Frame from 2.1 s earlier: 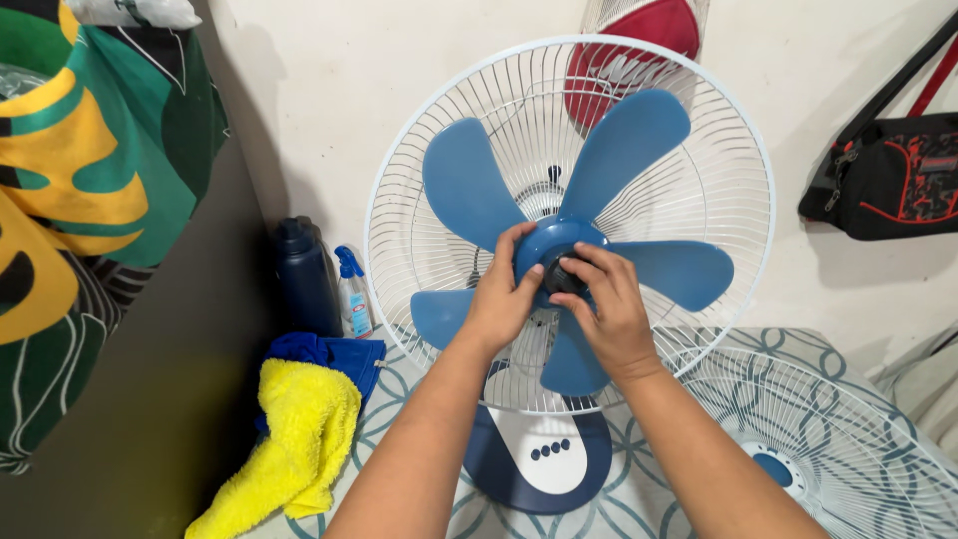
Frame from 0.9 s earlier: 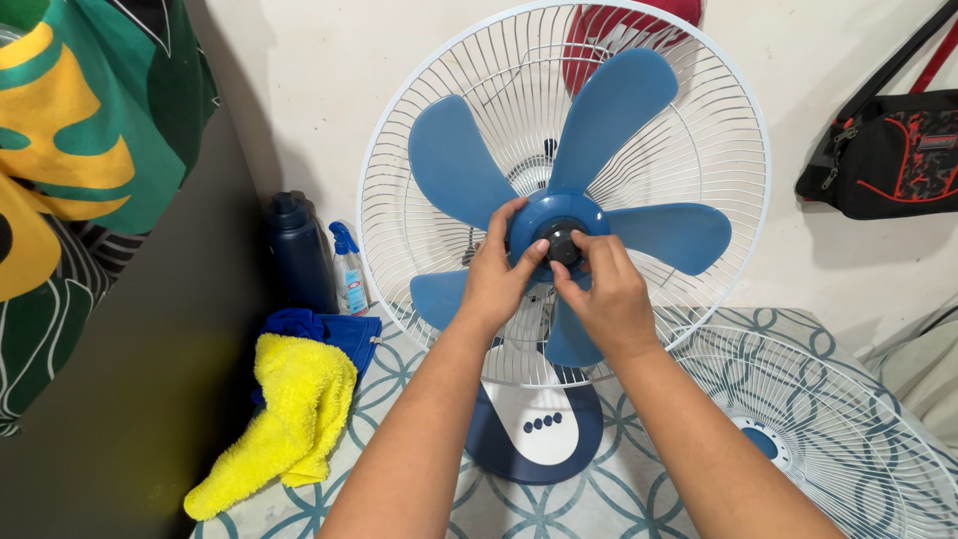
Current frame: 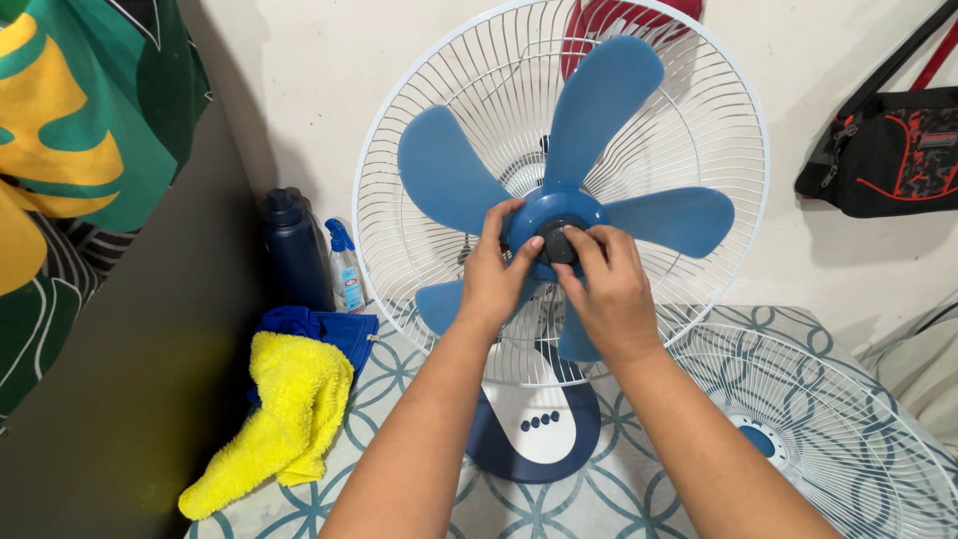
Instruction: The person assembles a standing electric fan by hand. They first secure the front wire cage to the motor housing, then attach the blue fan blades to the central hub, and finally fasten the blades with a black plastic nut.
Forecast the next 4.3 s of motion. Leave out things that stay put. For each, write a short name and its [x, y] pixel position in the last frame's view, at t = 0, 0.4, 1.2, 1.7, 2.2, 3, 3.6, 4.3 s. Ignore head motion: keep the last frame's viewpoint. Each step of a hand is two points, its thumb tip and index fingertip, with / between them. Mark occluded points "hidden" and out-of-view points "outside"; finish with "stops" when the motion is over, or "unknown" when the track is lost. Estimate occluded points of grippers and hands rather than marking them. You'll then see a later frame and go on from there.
black plastic blade nut: [561, 244] [563, 246] [562, 244] [566, 244] [567, 244] [561, 245] [566, 246] [593, 303]
right hand: [557, 269]/[570, 230] [560, 268]/[575, 234] [557, 239]/[589, 256] [553, 272]/[570, 229] [551, 250]/[581, 239] [552, 266]/[563, 229] [564, 227]/[583, 246] [601, 320]/[608, 290]

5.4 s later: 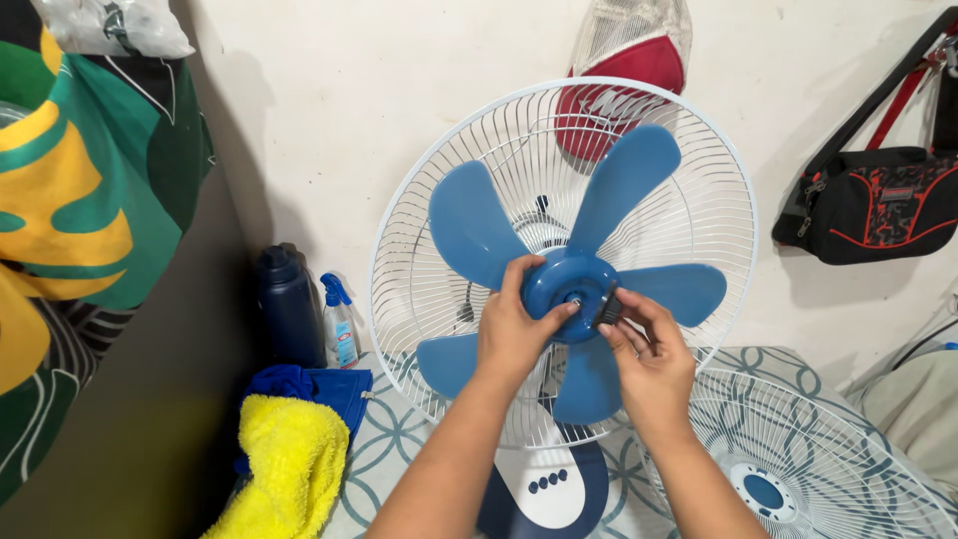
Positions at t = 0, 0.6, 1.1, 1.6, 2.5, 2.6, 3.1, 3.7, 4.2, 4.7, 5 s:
black plastic blade nut: [611, 308] [591, 309] [582, 307] [581, 309] [608, 310] [604, 311] [585, 309] stops
left hand: [576, 309]/[539, 261] [571, 308]/[528, 255] [564, 315]/[565, 254] [562, 310]/[561, 254] [552, 295]/[559, 254] [552, 296]/[559, 254] [552, 297]/[559, 256] [569, 315]/[560, 255] stops
right hand: [606, 329]/[620, 296] [590, 328]/[605, 295] [581, 326]/[587, 295] [582, 332]/[579, 303] [611, 331]/[627, 300] [603, 329]/[618, 296] [585, 329]/[587, 302] [577, 325]/[587, 295] [572, 308]/[603, 311] [574, 297]/[602, 308] [576, 290]/[600, 322]

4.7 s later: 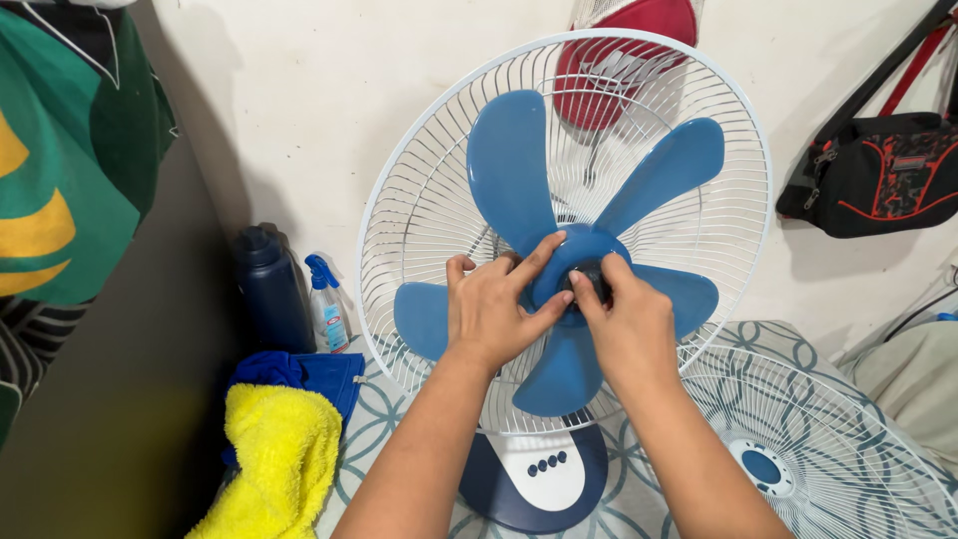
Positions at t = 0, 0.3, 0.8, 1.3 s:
right hand: [574, 276]/[604, 287] [577, 268]/[602, 302] [573, 297]/[593, 269] [575, 305]/[594, 271]

